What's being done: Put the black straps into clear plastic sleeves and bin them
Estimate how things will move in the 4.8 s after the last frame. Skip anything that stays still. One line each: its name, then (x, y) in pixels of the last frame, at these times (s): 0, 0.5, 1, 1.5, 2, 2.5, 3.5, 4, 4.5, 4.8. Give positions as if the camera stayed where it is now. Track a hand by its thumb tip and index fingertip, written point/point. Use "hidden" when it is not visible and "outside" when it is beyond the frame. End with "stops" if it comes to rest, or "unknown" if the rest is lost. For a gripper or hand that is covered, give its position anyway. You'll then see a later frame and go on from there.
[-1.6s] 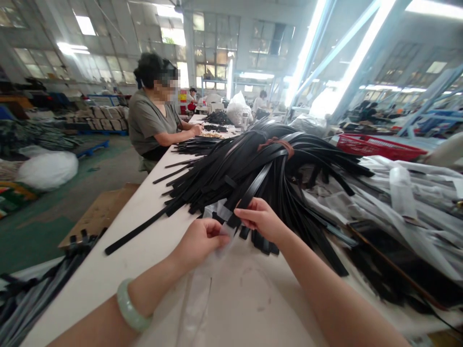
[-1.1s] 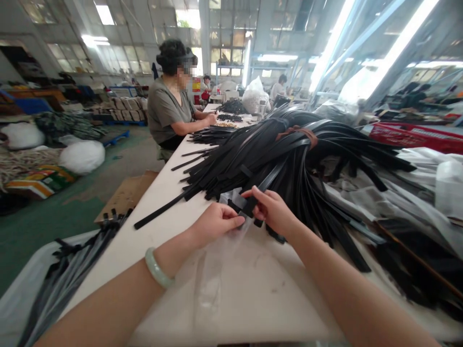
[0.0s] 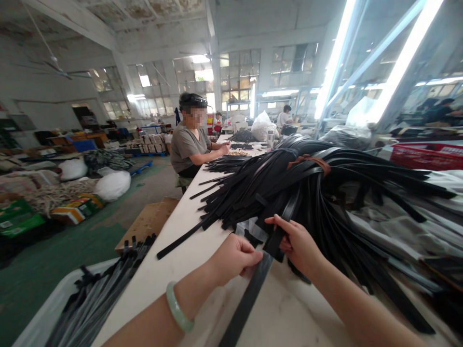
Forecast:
black strap: (281, 227) (256, 253) (250, 270) (250, 279) (237, 307) outside hidden hidden hidden hidden
clear plastic sleeve: (244, 307) (236, 310) (234, 314) (240, 309) (236, 312) outside hidden hidden hidden hidden
clear plastic sleeve: (250, 229) (250, 229) (250, 229) (250, 229) (250, 229) (250, 229) (239, 261) outside outside (261, 287)
left hand: (271, 253)/(261, 268) (263, 239)/(256, 257) (262, 241)/(249, 258) (261, 240)/(253, 255) (263, 236)/(256, 256) outside (236, 278)/(247, 283) outside (181, 337)/(183, 344) (265, 248)/(266, 252)
right hand: (272, 218)/(265, 225) (260, 231)/(250, 233) (260, 229)/(251, 230) (262, 229)/(260, 236) (258, 229)/(267, 250) (262, 238)/(258, 251) (255, 250)/(246, 230) (253, 264)/(241, 249) (247, 308)/(229, 251) (257, 251)/(247, 246)

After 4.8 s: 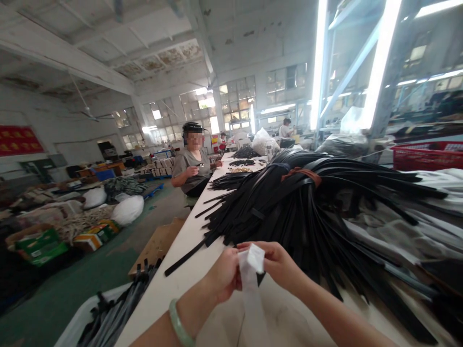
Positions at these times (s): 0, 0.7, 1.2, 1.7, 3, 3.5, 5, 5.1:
clear plastic sleeve: (251, 294) (243, 318) (226, 313) (221, 315) (224, 327) (218, 330) outside outside
black strap: hidden hidden (265, 223) (261, 222) (260, 238) (244, 270) (238, 287) (238, 291)
left hand: (255, 258)/(258, 262) (255, 263)/(253, 260) (243, 251)/(237, 254) (248, 268)/(245, 251) (253, 263)/(245, 247) (250, 260)/(244, 247) (247, 258)/(241, 241) (246, 257)/(241, 242)
right hand: (246, 260)/(239, 257) (236, 275)/(249, 287) (254, 247)/(251, 240) (250, 247)/(250, 238) (245, 256)/(237, 251) (248, 248)/(233, 254) (245, 249)/(233, 250) (238, 261)/(232, 251)

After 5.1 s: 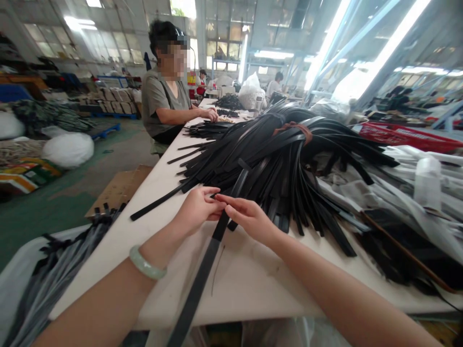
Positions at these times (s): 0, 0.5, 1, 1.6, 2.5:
clear plastic sleeve: (197, 294) (203, 292) (206, 261) (190, 274) outside
black strap: (218, 234) (222, 244) (216, 232) (200, 257) (181, 320)
left hand: (229, 204)/(222, 190) (220, 241)/(213, 244) (228, 197)/(227, 203) (223, 199)/(220, 206) (217, 277)/(216, 278)
right hand: (224, 208)/(213, 198) (237, 192)/(224, 188) (236, 207)/(219, 188) (245, 196)/(223, 189) (237, 207)/(236, 185)

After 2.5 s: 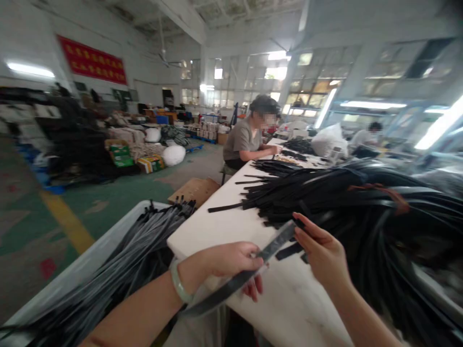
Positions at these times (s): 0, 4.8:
left hand: (272, 264)/(266, 271) (286, 252)/(301, 238)
right hand: (294, 231)/(296, 215) (294, 274)/(286, 253)

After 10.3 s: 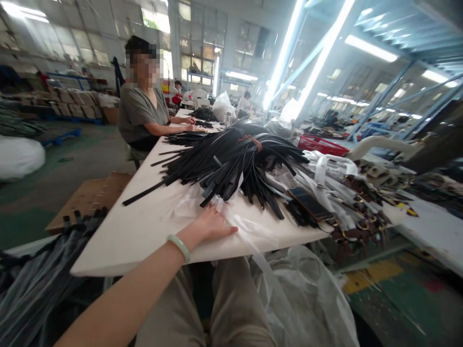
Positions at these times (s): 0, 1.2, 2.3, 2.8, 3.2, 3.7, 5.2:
bunch of clear plastic sleeves: (213, 210) (225, 213) (221, 205) stops
clear plastic sleeve: hidden hidden (198, 207) (193, 196) (196, 196) (190, 202) (187, 213)
black strap: hidden hidden hidden hidden (237, 174) (212, 165) (227, 151)
left hand: (238, 228)/(226, 207) (247, 236)/(233, 219) (191, 205)/(191, 197) (200, 185)/(200, 183) (203, 180)/(201, 185) (202, 185)/(197, 177) (199, 189)/(191, 184)

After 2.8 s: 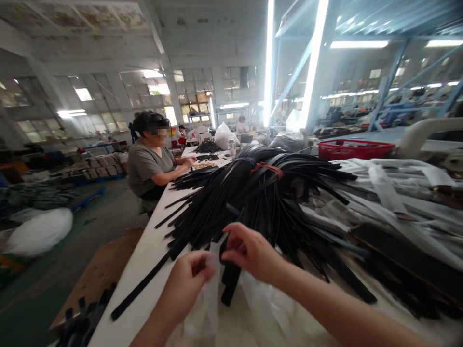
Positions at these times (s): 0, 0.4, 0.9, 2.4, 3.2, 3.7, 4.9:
clear plastic sleeve: (211, 294) (216, 299) (208, 311) (207, 340) (213, 343) outside (219, 346)
black strap: hidden (264, 218) (230, 239) (246, 205) (249, 205) (243, 208) (245, 209)
left hand: (218, 269)/(218, 260) (221, 261)/(219, 266) (221, 268)/(212, 249) (218, 274)/(204, 265) (222, 278)/(220, 267) (227, 288)/(225, 270) (231, 281)/(228, 262)
right hand: (224, 254)/(225, 233) (262, 213)/(274, 214) (241, 297)/(248, 299) (232, 249)/(237, 253) (230, 251)/(236, 258) (227, 257)/(238, 266) (223, 261)/(234, 275)

